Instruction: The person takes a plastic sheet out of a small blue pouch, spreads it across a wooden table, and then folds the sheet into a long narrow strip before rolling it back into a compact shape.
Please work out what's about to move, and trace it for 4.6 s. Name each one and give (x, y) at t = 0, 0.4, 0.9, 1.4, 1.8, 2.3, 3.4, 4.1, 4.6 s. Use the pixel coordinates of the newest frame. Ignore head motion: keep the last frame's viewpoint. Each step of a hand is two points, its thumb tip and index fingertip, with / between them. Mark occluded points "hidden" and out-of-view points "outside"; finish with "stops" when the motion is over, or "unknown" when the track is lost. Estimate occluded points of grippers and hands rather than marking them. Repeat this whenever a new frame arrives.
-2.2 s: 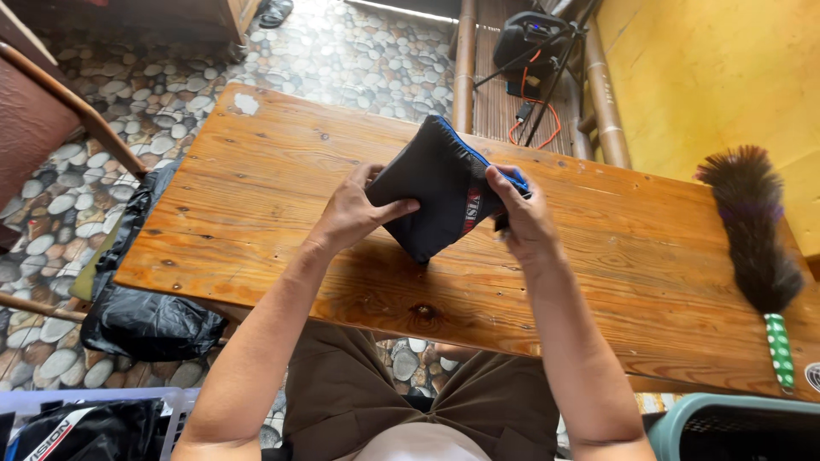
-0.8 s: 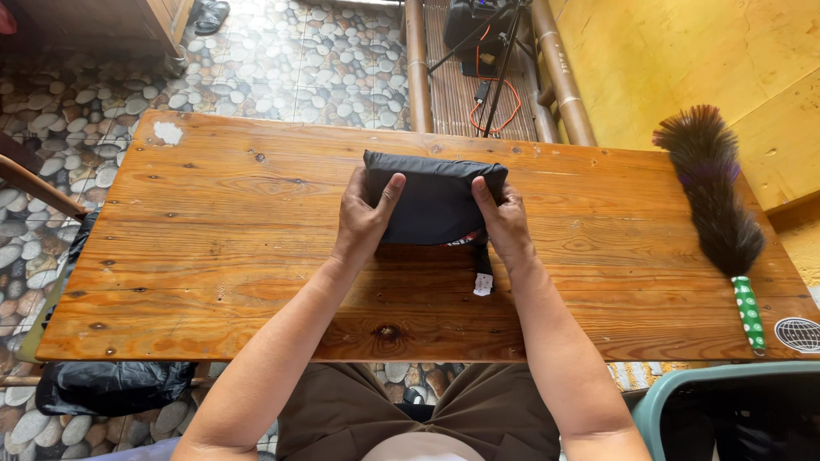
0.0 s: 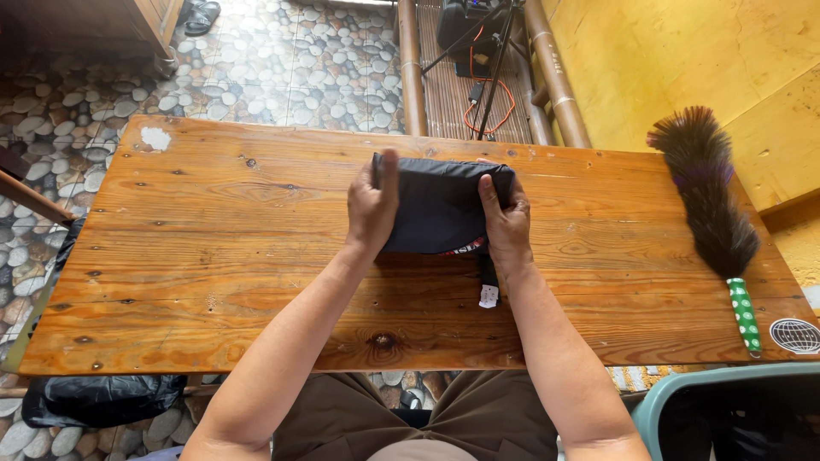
black zip pouch with blue zipper: (438, 206) (436, 202) (440, 202) (431, 206) (431, 204) (430, 200) (489, 222) (478, 226) (459, 197)
feather duster with green handle: (715, 215) (715, 215) (715, 215) (715, 215) (714, 206) (521, 190) (518, 279) (594, 210) (681, 192)
left hand: (402, 154)/(395, 173) (375, 151)/(391, 183) (392, 159)/(397, 169) (406, 161)/(396, 180) (384, 161)/(383, 173) (368, 152)/(377, 165) (466, 241)/(478, 207) (429, 244)/(458, 238) (428, 206)/(417, 174)
right hand: (478, 167)/(478, 175) (478, 171)/(479, 179) (483, 169)/(483, 179) (487, 165)/(490, 166) (706, 245)/(758, 235) (567, 282)/(551, 236) (600, 334)/(573, 298) (649, 273)/(641, 249) (715, 258)/(724, 244)

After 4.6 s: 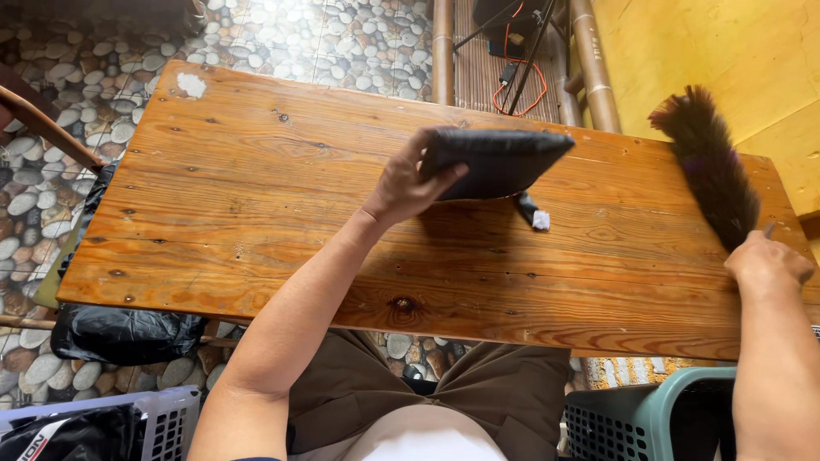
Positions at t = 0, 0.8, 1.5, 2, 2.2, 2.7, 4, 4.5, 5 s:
black zip pouch with blue zipper: (493, 164) (474, 172) (479, 181) (476, 182) (477, 184) (477, 184) (515, 156) (466, 176) (466, 177)
feather duster with green handle: (717, 186) (732, 199) stops
left hand: (460, 170)/(453, 137) (437, 117)/(436, 124) (440, 120)/(442, 132) (436, 121)/(438, 140) (437, 121)/(438, 140) (437, 120)/(439, 137) (493, 182)/(476, 171) (445, 120)/(435, 135) (441, 119)/(429, 132)
right hand: (744, 257)/(755, 243) (540, 136)/(517, 137) (546, 138)/(535, 144) (543, 136)/(532, 145) (543, 136)/(532, 145) (538, 136)/(528, 147) (586, 121)/(563, 143) (508, 148)/(505, 140) (499, 146)/(497, 146)

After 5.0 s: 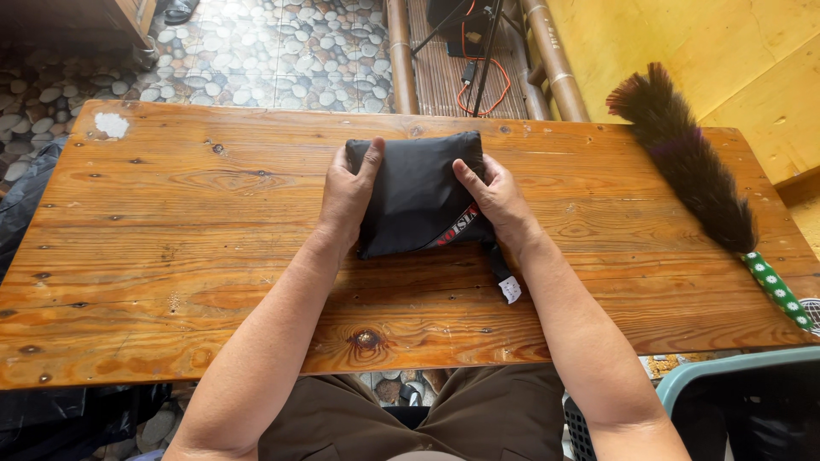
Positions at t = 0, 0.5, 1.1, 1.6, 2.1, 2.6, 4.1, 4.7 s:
black zip pouch with blue zipper: (419, 193) (425, 203) (422, 202) (417, 216) (434, 217) (436, 234) (479, 280) (710, 316)
feather duster with green handle: (701, 182) (701, 182) (692, 176) (507, 248) (555, 254) (577, 275) (697, 187) (697, 192)
left hand: (382, 135)/(373, 149) (402, 166)/(407, 151) (387, 155)/(357, 146) (394, 194)/(362, 194) (442, 205)/(410, 143) (448, 243)/(410, 184) (423, 290)/(475, 261) (654, 345)/(644, 276)
right hand: (447, 157)/(448, 156) (520, 148)/(517, 164) (721, 238)/(735, 227) (586, 326)/(563, 276) (617, 326)/(597, 282) (657, 353)/(632, 310) (731, 266)/(737, 248) (709, 326)/(717, 320)

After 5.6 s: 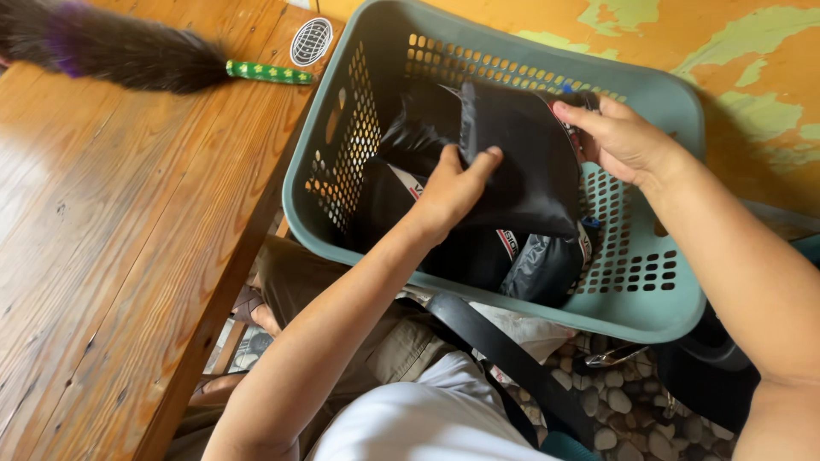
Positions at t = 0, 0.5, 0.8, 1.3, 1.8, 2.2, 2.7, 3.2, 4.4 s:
black zip pouch with blue zipper: (519, 156) (572, 175) (565, 167) (560, 170) (556, 168) (556, 168) hidden hidden hidden
left hand: (500, 149)/(475, 154) (579, 199)/(553, 185) (563, 211)/(540, 197) (536, 223)/(524, 200) (301, 223)/(308, 202) outside outside outside outside
right hand: (552, 107)/(551, 102) (590, 148)/(627, 142) (561, 177)/(576, 151) (531, 177)/(568, 151) (377, 127)/(410, 133) (87, 275)/(50, 259) outside outside outside

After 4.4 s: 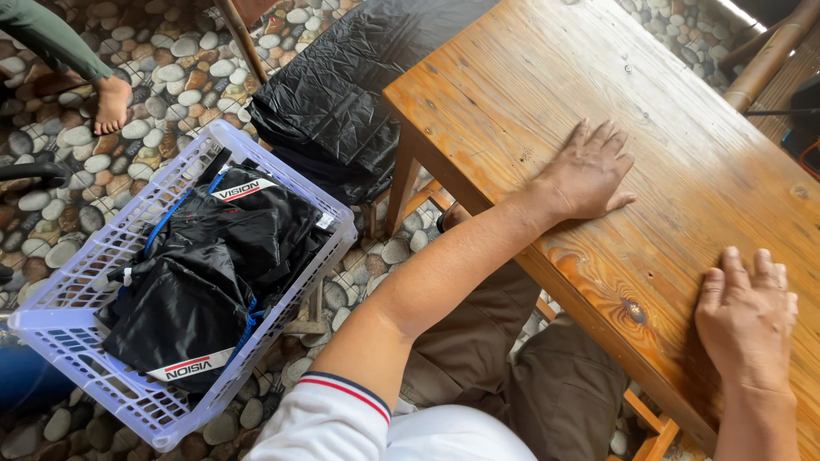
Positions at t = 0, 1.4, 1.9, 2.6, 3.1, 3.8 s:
folded black plastic sheet: (352, 70) (352, 70) (368, 49) (369, 43) (375, 42) (384, 42)
left hand: (636, 198)/(628, 158) (340, 141)/(332, 151) (329, 134)/(321, 141) (329, 143)/(322, 154) (292, 128)/(302, 150) (295, 99)/(302, 121)
right hand: (712, 271)/(728, 246) (447, 196)/(439, 175) (377, 208)/(377, 201) (369, 162)/(368, 166) (353, 123)/(365, 140) (354, 125)/(369, 142)

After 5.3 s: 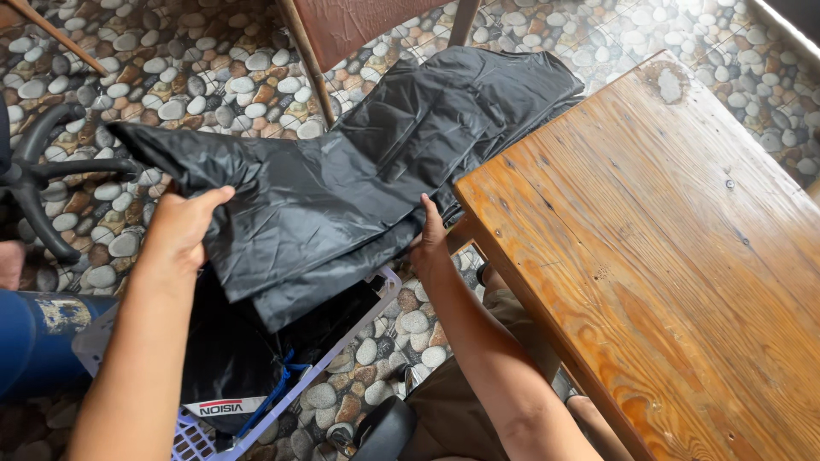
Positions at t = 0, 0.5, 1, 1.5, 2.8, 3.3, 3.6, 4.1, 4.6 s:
folded black plastic sheet: (365, 166) (266, 188) (177, 264) (470, 414) outside outside outside outside outside
left hand: (246, 196)/(226, 181) (187, 227)/(175, 210) (108, 251)/(71, 233) (176, 178)/(188, 169) (719, 436)/(786, 400) (757, 455)/(784, 410) (752, 437)/(775, 402) (708, 395)/(714, 368) (736, 421)/(763, 372)
right hand: (416, 188)/(413, 197) (414, 194)/(440, 198) (401, 174)/(396, 149) (540, 147)/(545, 129) outside outside outside outside outside

